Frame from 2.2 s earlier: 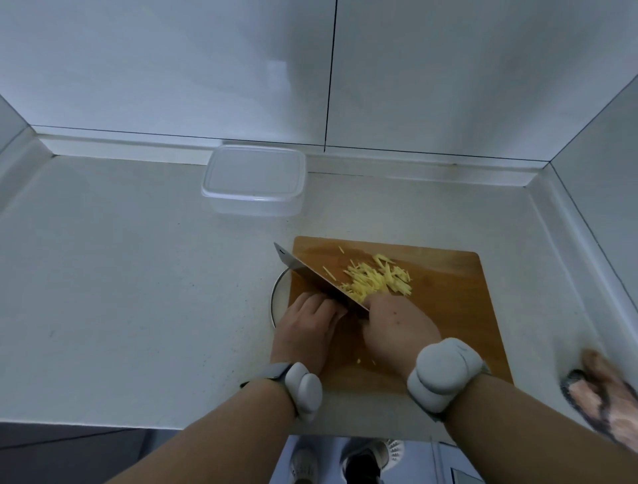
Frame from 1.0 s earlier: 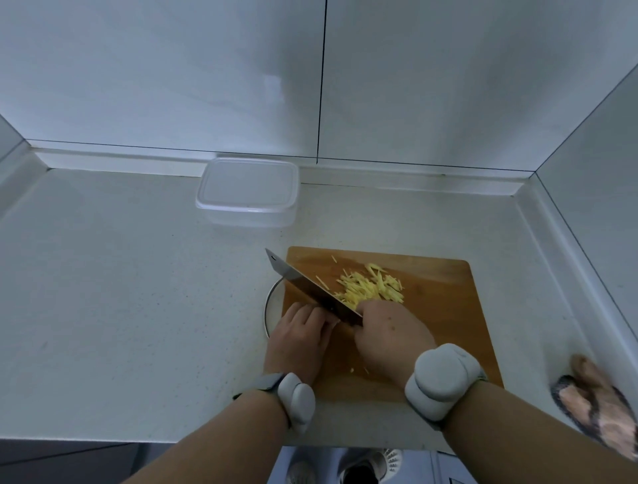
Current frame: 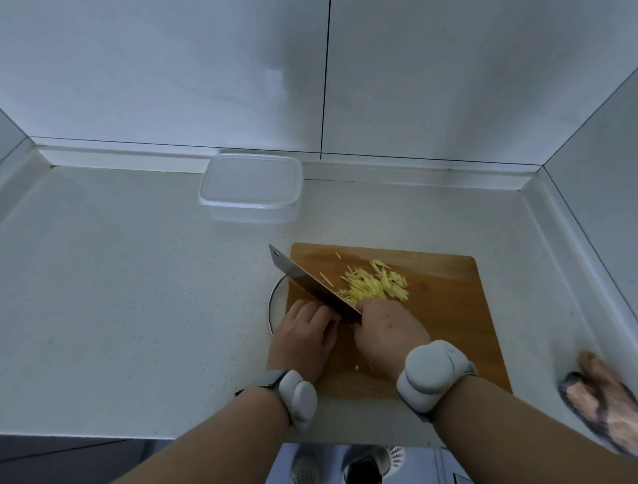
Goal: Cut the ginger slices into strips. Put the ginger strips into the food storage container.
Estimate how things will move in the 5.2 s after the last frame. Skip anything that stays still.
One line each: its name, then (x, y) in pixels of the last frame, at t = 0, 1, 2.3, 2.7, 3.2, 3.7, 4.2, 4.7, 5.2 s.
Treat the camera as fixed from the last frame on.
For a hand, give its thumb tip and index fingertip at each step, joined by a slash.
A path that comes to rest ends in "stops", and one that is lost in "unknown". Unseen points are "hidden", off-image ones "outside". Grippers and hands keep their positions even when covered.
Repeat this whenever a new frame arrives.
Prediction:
steel cleaver with wooden handle: (320, 290) (328, 293) (339, 281) (329, 288) (357, 276) (426, 241) (459, 207) (432, 204) (450, 218)
left hand: (335, 318)/(333, 318) (333, 318)/(330, 318) (341, 316)/(341, 307) (339, 316)/(340, 314) (344, 318)/(345, 316) (375, 269)/(408, 231) (386, 266)/(436, 242) (371, 214)/(402, 175) (385, 262)/(417, 233)
right hand: (360, 322)/(354, 329) (367, 326)/(362, 332) (381, 312)/(374, 319) (371, 318)/(365, 322) (378, 322)/(376, 326) (419, 300)/(430, 298) (437, 255)/(465, 262) (431, 262)/(453, 260) (439, 270)/(453, 269)

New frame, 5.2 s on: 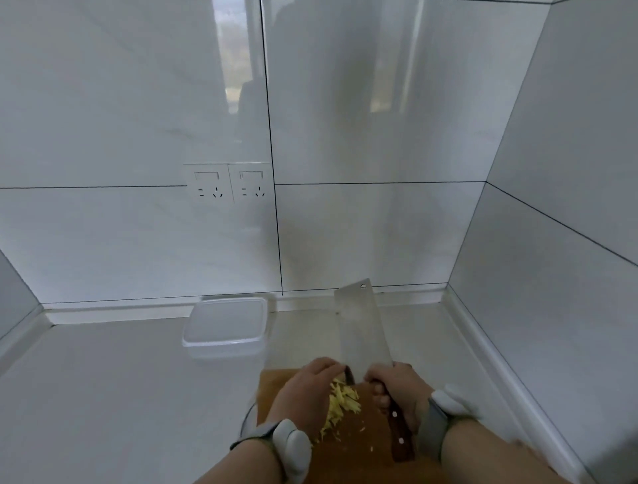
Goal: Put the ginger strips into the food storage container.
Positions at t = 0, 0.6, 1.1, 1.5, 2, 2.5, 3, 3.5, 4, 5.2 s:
steel cleaver with wooden handle: (365, 338) (323, 357) (321, 356) (332, 371) (345, 378) (305, 379) (278, 374) (275, 376) (247, 387) (309, 356)
pinkish-brown cloth with dark trim: (531, 483) (531, 483) (531, 483) (540, 478) (471, 421) (313, 410) (274, 422) (273, 416) (324, 396) (358, 369)
left hand: (327, 378)/(347, 352) (323, 381)/(324, 386) (317, 387)/(321, 393) (313, 386)/(322, 407) (326, 395)/(335, 415) (274, 408)/(278, 436) (250, 409)/(256, 435) (244, 407)/(251, 430) (214, 400)/(219, 429) (279, 366)/(281, 387)
right hand: (366, 379)/(372, 378) (327, 393)/(343, 371) (391, 403)/(394, 390) (509, 476)/(512, 448) (473, 427)/(479, 411) (316, 404)/(296, 380) (277, 439)/(262, 418) (282, 424)/(267, 415) (328, 393)/(319, 380) (360, 352)/(347, 350)

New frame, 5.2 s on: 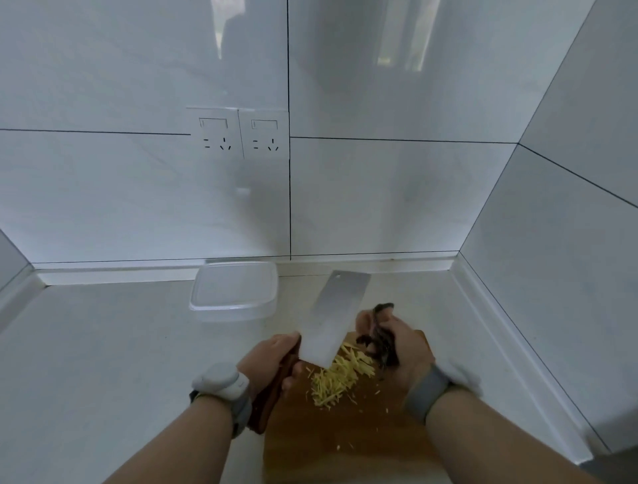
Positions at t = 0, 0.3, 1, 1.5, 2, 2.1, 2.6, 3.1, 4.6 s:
steel cleaver with wooden handle: (330, 322) (338, 317) (306, 304) (303, 317) (317, 309) (328, 311) (393, 313) (419, 317) (417, 329)
pinkish-brown cloth with dark trim: (379, 336) (369, 342) (405, 337) (360, 379) (388, 375) (426, 373) (500, 404) stops
left hand: (299, 332)/(302, 353) (309, 324)/(312, 346) (283, 321)/(287, 345) (282, 334)/(286, 356) (295, 326)/(300, 348) (308, 327)/(315, 348) (380, 325)/(386, 334) (407, 335)/(402, 333) (333, 366)/(333, 351)
right hand: (380, 319)/(366, 317) (364, 321)/(350, 326) (407, 342)/(404, 329) (362, 384)/(363, 364) (387, 382)/(392, 365) (426, 380)/(431, 367) (428, 348)/(429, 350) (420, 340)/(426, 350) (341, 359)/(342, 362)

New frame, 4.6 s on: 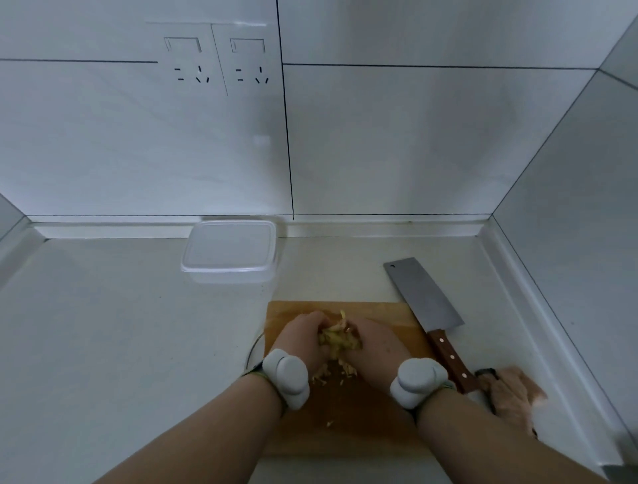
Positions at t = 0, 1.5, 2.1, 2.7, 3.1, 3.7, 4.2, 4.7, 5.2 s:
pile of yellow ginger strips: (338, 340) (335, 358) stops
clear plastic food container: (231, 263) (231, 263) (231, 263) (231, 263) (231, 263) (231, 263) (231, 263) (226, 282) (219, 289)
translucent white plastic lid: (230, 245) (230, 245) (230, 245) (230, 245) (230, 245) (230, 245) (230, 245) (228, 274) (224, 282)
left hand: (329, 340)/(330, 324) (327, 328)/(321, 328) (325, 319)/(330, 315) (338, 331)/(339, 329) (341, 323)/(344, 316) (321, 312)/(313, 311) (203, 238)/(194, 218) (196, 253)/(193, 241) (196, 261)/(204, 247)
right hand: (338, 335)/(339, 338) (354, 325)/(351, 325) (442, 342)/(439, 327) (435, 354)/(431, 332) (348, 334)/(367, 349) (328, 319)/(333, 328) (257, 243)/(286, 230) (253, 254)/(273, 244) (247, 257)/(269, 247)

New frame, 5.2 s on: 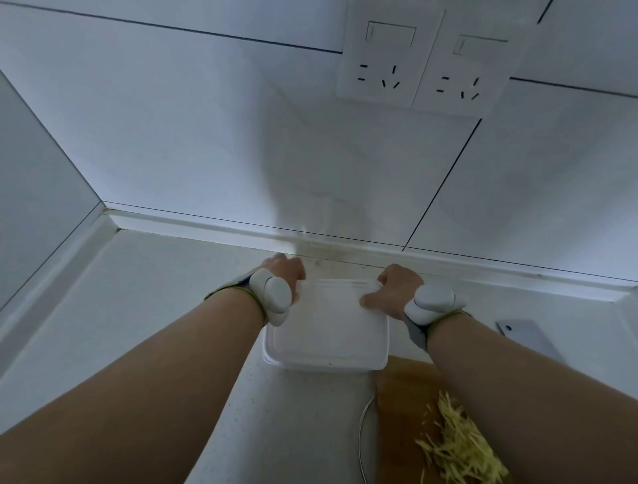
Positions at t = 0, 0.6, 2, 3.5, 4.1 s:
pile of yellow ginger strips: (463, 446) (463, 446) (463, 446) (476, 444) (507, 454)
clear plastic food container: (327, 333) (335, 330) (308, 411) (299, 412) (299, 412)
translucent white plastic lid: (327, 322) (307, 315) (139, 407) stops
left hand: (297, 291)/(303, 273) (334, 295)/(325, 285) (320, 395)/(328, 371) (471, 433)/(472, 411) (499, 437)/(503, 422)
right hand: (360, 298)/(379, 285) (377, 244)/(370, 279) (470, 385)/(448, 359) (486, 434)/(483, 426) (513, 449)/(524, 459)

